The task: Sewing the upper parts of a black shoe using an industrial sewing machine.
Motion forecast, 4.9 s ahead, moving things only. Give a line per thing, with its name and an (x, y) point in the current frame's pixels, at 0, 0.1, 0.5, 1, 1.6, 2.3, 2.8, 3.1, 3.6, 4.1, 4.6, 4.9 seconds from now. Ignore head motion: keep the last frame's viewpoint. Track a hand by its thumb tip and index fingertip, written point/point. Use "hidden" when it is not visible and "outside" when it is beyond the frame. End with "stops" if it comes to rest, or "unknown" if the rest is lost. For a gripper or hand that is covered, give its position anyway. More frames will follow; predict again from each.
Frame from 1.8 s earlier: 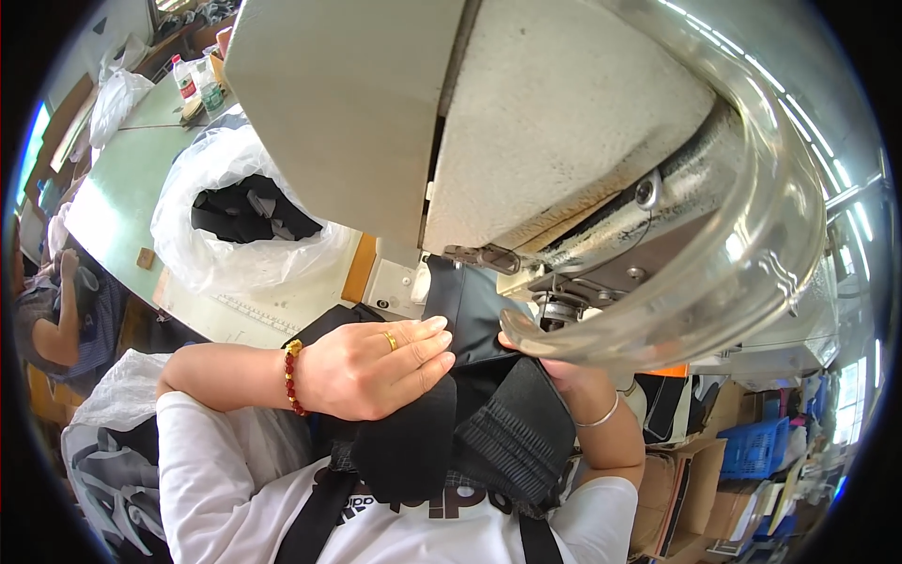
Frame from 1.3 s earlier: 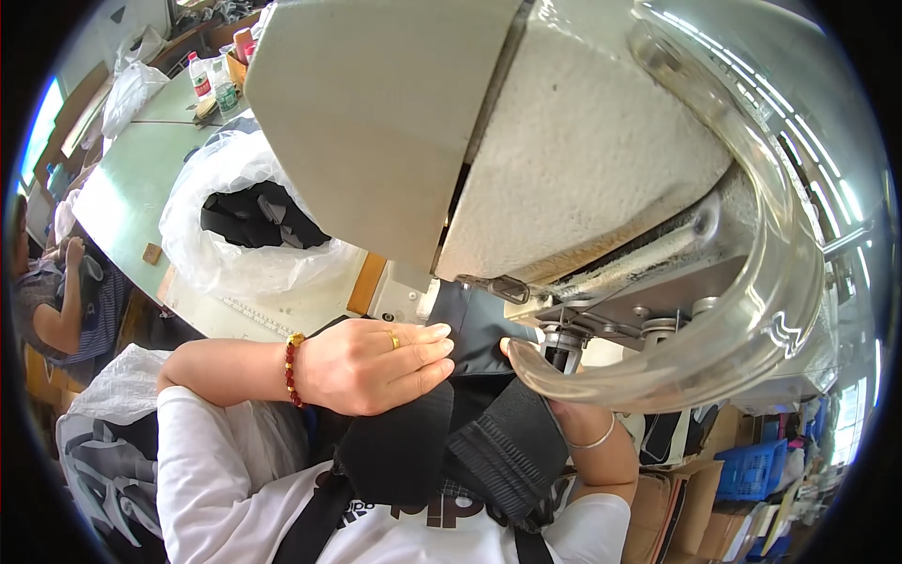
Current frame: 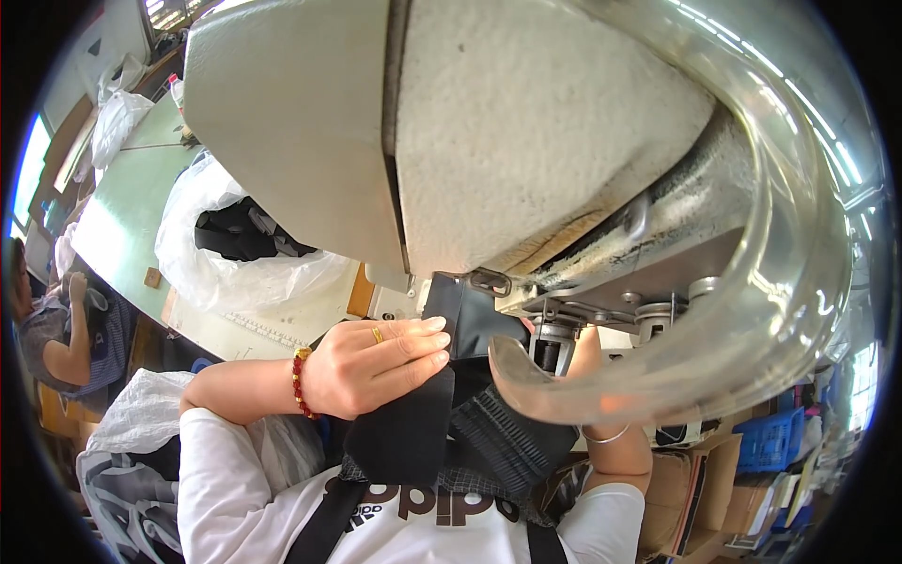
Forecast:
black shoe upper with ribbed knit collar: (502, 430) (502, 432) (503, 415) (503, 392) (506, 384) (499, 391) (491, 384) (474, 367) (489, 375) (495, 359) (468, 371) (488, 345)
smooth black fabric panel: (403, 423) (403, 425) (411, 408) (417, 388) (371, 302) (400, 361) (415, 377) (369, 294) (403, 366) (416, 355) (456, 292) (475, 281)
left hand: (419, 371)/(432, 351) (419, 369)/(432, 349) (426, 354)/(438, 334) (431, 329)/(447, 314) (426, 291)/(426, 300) (415, 341)/(440, 314) (418, 363)/(439, 335) (408, 315)/(419, 305) (409, 366)/(434, 330) (414, 352)/(439, 314) (456, 315)/(463, 294) (469, 309)/(469, 286)
right hand: (550, 323)/(504, 327) (537, 330)/(511, 321) (523, 325)/(524, 314) (546, 318)/(521, 316) (550, 318)/(516, 315) (519, 343)/(512, 323) (514, 343)/(503, 308) (574, 320)/(495, 318) (597, 319)/(495, 320) (547, 358)/(526, 303) (473, 425)/(490, 356) (499, 350)/(508, 303)

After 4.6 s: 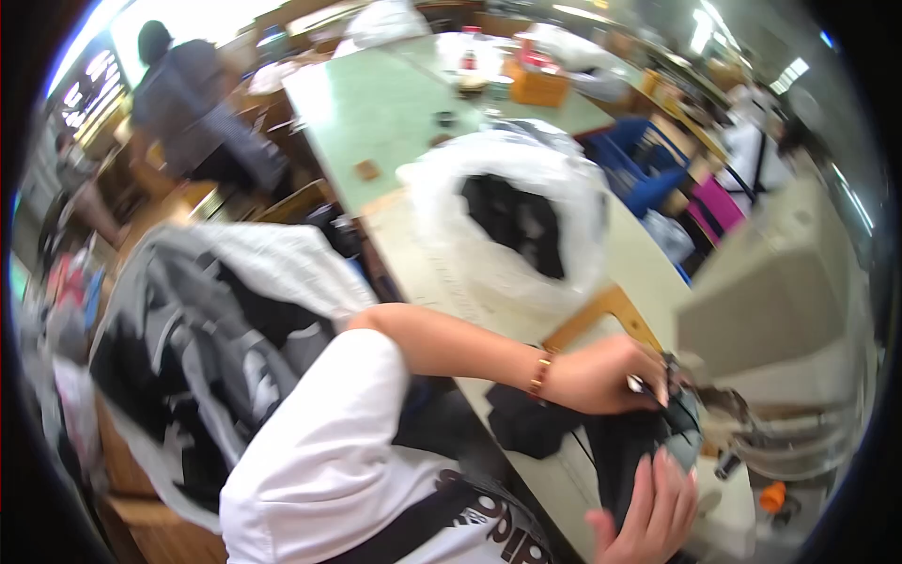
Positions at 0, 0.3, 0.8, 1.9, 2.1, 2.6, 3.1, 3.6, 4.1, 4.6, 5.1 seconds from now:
black shoe upper with ribbed knit collar: (631, 454) (635, 445) (643, 450) (616, 430) (612, 429) (611, 455) (598, 438) (606, 448) (608, 447) (602, 444) (615, 445)
smooth black fabric panel: (651, 395) (665, 396) (670, 399) (613, 349) (609, 339) (601, 412) (606, 386) (599, 408) (602, 408) (602, 404) (599, 419)
left hand: (637, 410)/(656, 400) (646, 412)/(659, 397) (657, 404)/(660, 397) (630, 362)/(633, 365) (624, 362)/(639, 348) (597, 405)/(627, 402) (619, 396)/(633, 394) (592, 415)/(627, 403) (593, 411)/(633, 400) (590, 409)/(629, 397) (597, 405)/(635, 401)
right hand: (603, 493)/(651, 454) (637, 453)/(673, 425) (646, 440)/(676, 413) (640, 445)/(656, 418) (640, 444)/(653, 414) (630, 444)/(637, 445) (626, 447)/(633, 445) (642, 441)/(657, 424) (633, 444)/(653, 409) (642, 435)/(657, 422) (640, 443)/(650, 405)

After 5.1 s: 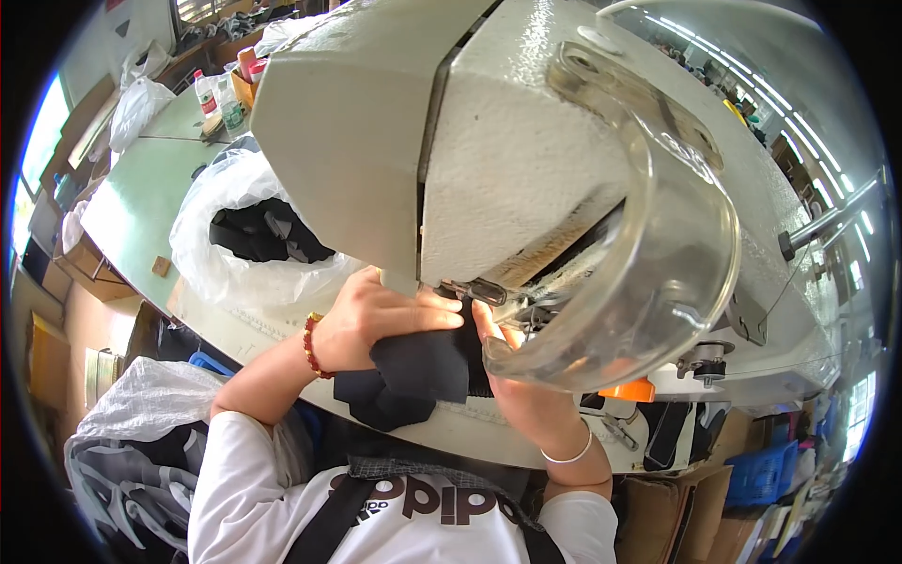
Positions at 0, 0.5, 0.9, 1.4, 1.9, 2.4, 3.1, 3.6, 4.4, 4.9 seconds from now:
black shoe upper with ribbed knit collar: (476, 369) (449, 360) (465, 377) (465, 369) (467, 349) (495, 359) (493, 360) (500, 358) (462, 356) (455, 360)
smooth black fabric panel: (423, 362) (370, 284) (417, 351) (422, 336) (417, 330) (426, 329) (426, 332) (432, 330) (378, 273) (406, 314)
left hand: (414, 351)/(447, 324) (416, 296)/(420, 277) (416, 348)/(441, 326) (411, 335)/(447, 314) (399, 332)/(445, 310) (402, 331)/(442, 312) (408, 334)/(440, 312) (410, 326)/(448, 312) (428, 301)/(436, 277) (409, 325)/(434, 314)
right hand: (505, 350)/(480, 313) (496, 354)/(486, 328) (515, 340)/(496, 316) (501, 345)/(482, 308) (467, 402)/(468, 373) (834, 380)/(832, 373) (844, 352)/(832, 349) (832, 382)/(833, 372) (479, 366)/(483, 361) (483, 359)/(487, 358)

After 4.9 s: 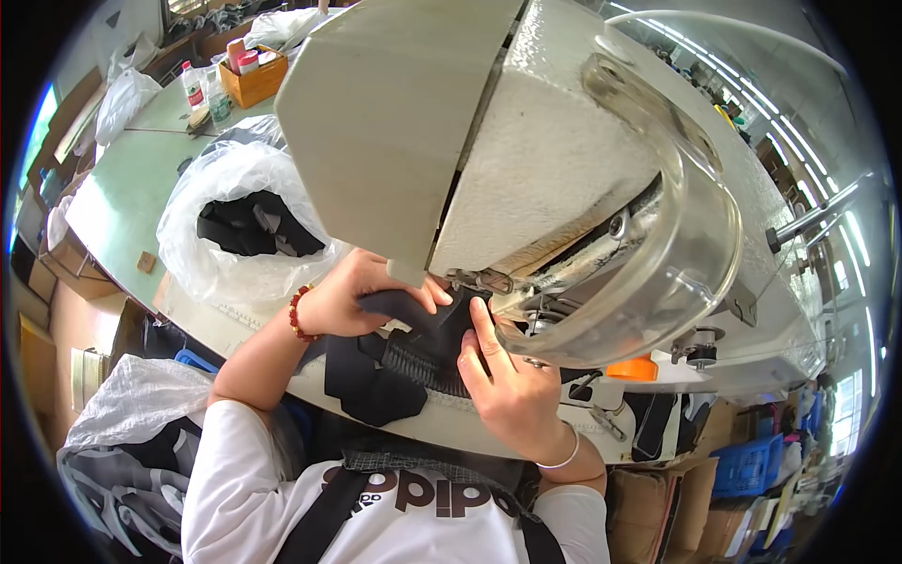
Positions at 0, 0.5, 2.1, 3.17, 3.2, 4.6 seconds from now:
black shoe upper with ribbed knit collar: (448, 352) (449, 350) (514, 323) (470, 344) (470, 343) (407, 325)
smooth black fabric panel: (400, 307) (409, 311) (393, 283) (400, 325) (400, 324) hidden
left hand: (402, 318)/(428, 306) (402, 306)/(428, 299) (528, 346)/(532, 331) (391, 324)/(422, 309) (389, 323)/(421, 308) (378, 313)/(406, 297)
right hand: (476, 351)/(480, 350) (465, 350)/(467, 341) (477, 353)/(483, 348) (471, 358)/(455, 320) (469, 356)/(455, 320) (465, 343)/(471, 322)

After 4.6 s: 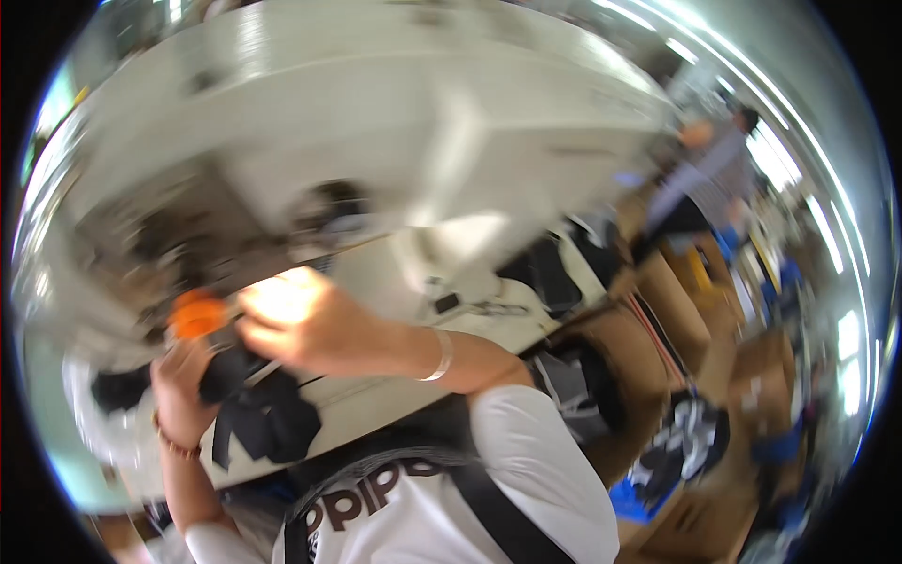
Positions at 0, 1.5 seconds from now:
black shoe upper with ribbed knit collar: (233, 367) (263, 340)
right hand: (277, 347)/(266, 329) (305, 349)/(288, 344)

